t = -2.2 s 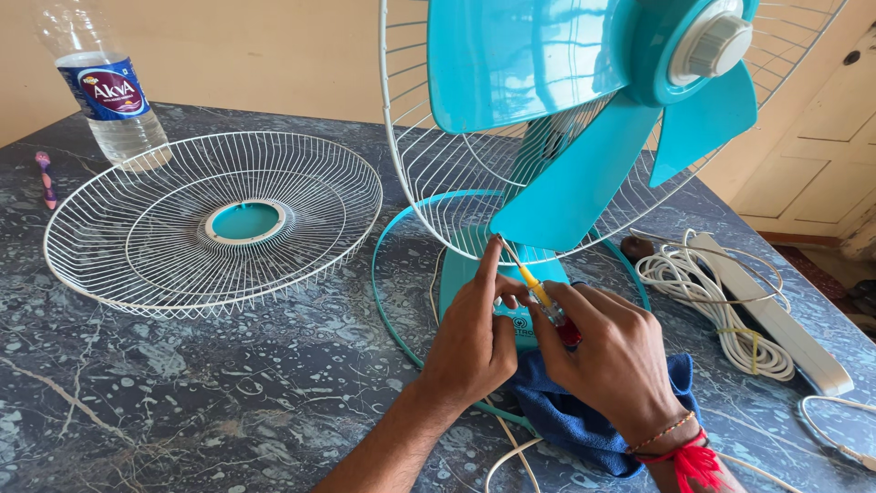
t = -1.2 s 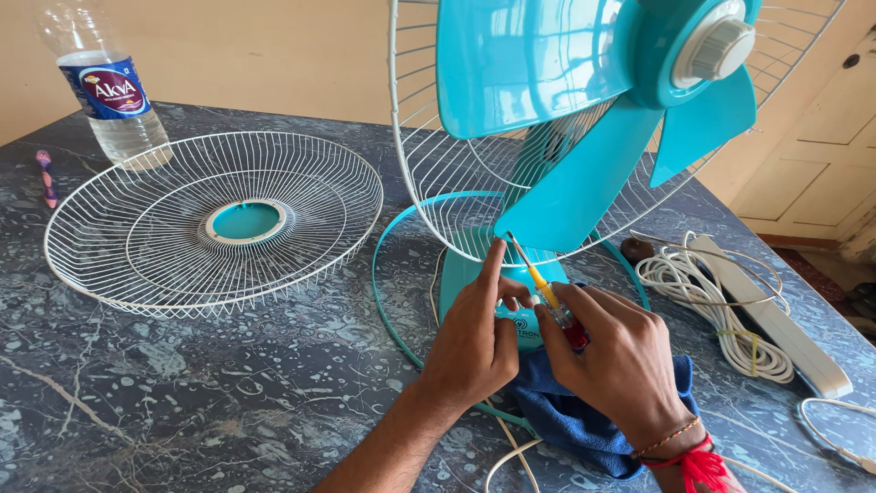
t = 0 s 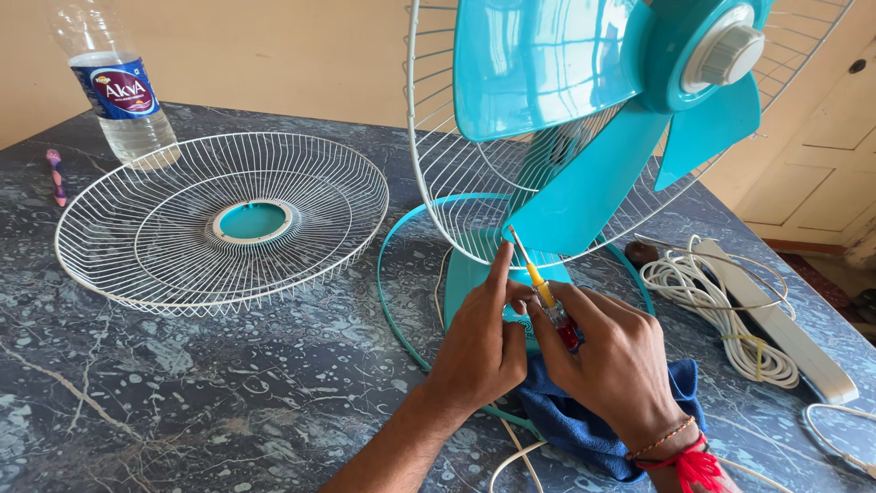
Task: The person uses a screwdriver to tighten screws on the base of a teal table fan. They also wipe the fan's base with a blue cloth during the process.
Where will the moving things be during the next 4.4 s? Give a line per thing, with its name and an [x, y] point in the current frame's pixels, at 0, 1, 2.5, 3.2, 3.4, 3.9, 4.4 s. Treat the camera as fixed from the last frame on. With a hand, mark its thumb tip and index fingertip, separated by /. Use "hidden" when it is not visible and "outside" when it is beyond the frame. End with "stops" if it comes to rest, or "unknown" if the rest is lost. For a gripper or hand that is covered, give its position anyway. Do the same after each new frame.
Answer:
yellow and red screwdriver: [545, 292] [543, 299] [560, 279] stops
right hand: [536, 311]/[548, 287] [535, 317]/[547, 293] [547, 304]/[563, 290] stops

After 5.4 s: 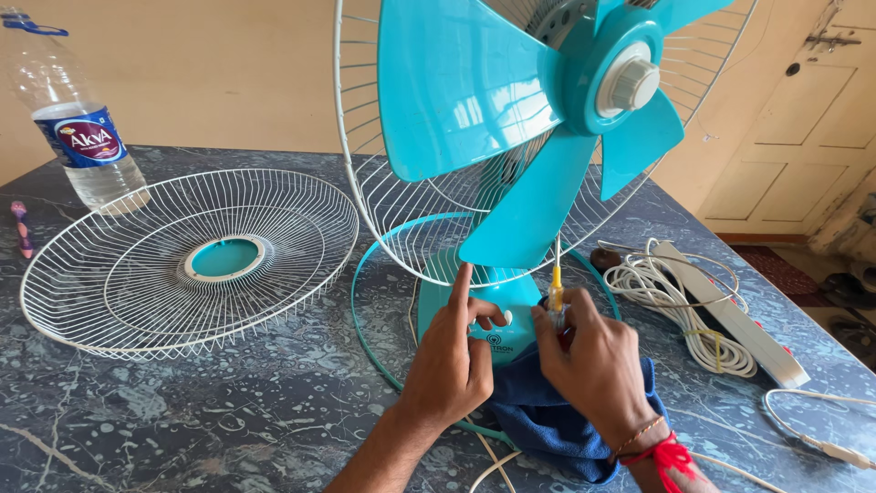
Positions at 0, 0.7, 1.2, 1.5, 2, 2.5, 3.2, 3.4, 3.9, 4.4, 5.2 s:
yellow and red screwdriver: [556, 296] [553, 300] [553, 298] [551, 300] [537, 295] [534, 297] [544, 285] stops
right hand: [537, 312]/[557, 306] [536, 319]/[554, 313] [538, 319]/[557, 313] [536, 318]/[555, 319] [521, 314]/[541, 314] [516, 315]/[536, 312] [528, 305]/[545, 306] stops

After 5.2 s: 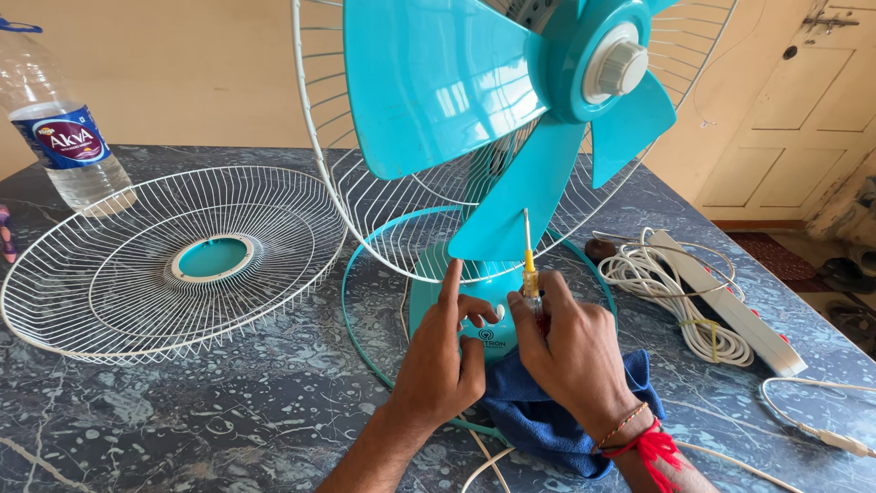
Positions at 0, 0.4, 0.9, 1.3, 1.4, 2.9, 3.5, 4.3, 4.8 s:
yellow and red screwdriver: [530, 277] [532, 271] [533, 266] [533, 264] [533, 266] [518, 298] [517, 302] [506, 312] [505, 312]
right hand: [514, 299]/[536, 302] [515, 291]/[535, 296] [515, 286]/[537, 290] [517, 285]/[536, 287] [515, 286]/[536, 287] [504, 322]/[524, 314] [502, 324]/[524, 323] [493, 334]/[514, 329] [490, 334]/[512, 328]

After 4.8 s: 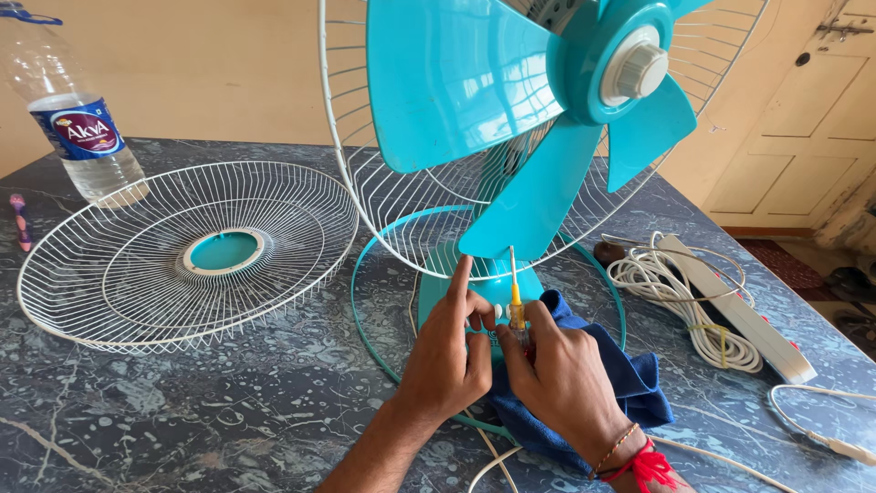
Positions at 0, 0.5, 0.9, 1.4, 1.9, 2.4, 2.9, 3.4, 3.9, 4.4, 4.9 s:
yellow and red screwdriver: [516, 311] [516, 311] [514, 313] [512, 312] [512, 309] [506, 318] [506, 318] [508, 315] [525, 302] [555, 304] [572, 299]
right hand: [500, 332]/[522, 327] [502, 332]/[523, 327] [501, 338]/[521, 324] [501, 338]/[518, 323] [500, 334]/[518, 318] [494, 344]/[513, 333] [493, 345]/[513, 334] [496, 342]/[514, 331] [511, 325]/[529, 316] [554, 326]/[562, 307] [565, 315]/[578, 301]

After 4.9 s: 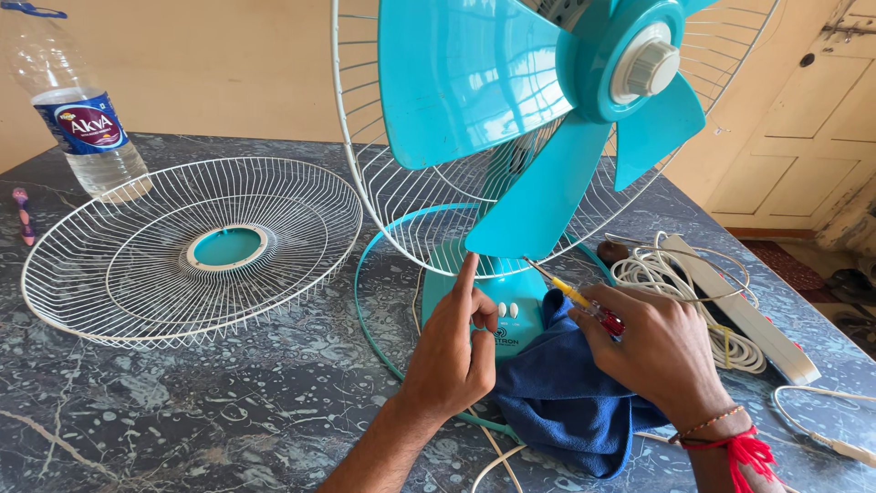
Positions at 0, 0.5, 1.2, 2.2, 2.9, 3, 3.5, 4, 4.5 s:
yellow and red screwdriver: [578, 299] [580, 296] [576, 295] [628, 328] [673, 327] stops
blue cloth: [575, 392] [575, 392] [575, 392] [575, 392] [690, 265] [749, 233] [565, 242] [610, 215] [570, 307]
left hand: [480, 329]/[472, 255] [482, 331]/[473, 256] [480, 329]/[472, 256] [488, 328]/[472, 255] [502, 330]/[485, 253] [502, 334]/[492, 257] [505, 335]/[520, 296] [494, 335]/[506, 279] [482, 330]/[493, 251]
right hand: [570, 315]/[584, 300] [577, 313]/[585, 291] [572, 311]/[582, 292] [631, 328]/[655, 326] [706, 240]/[713, 244] [713, 219]/[747, 210] [555, 278]/[558, 232] [541, 232]/[555, 180] [572, 322]/[574, 299]

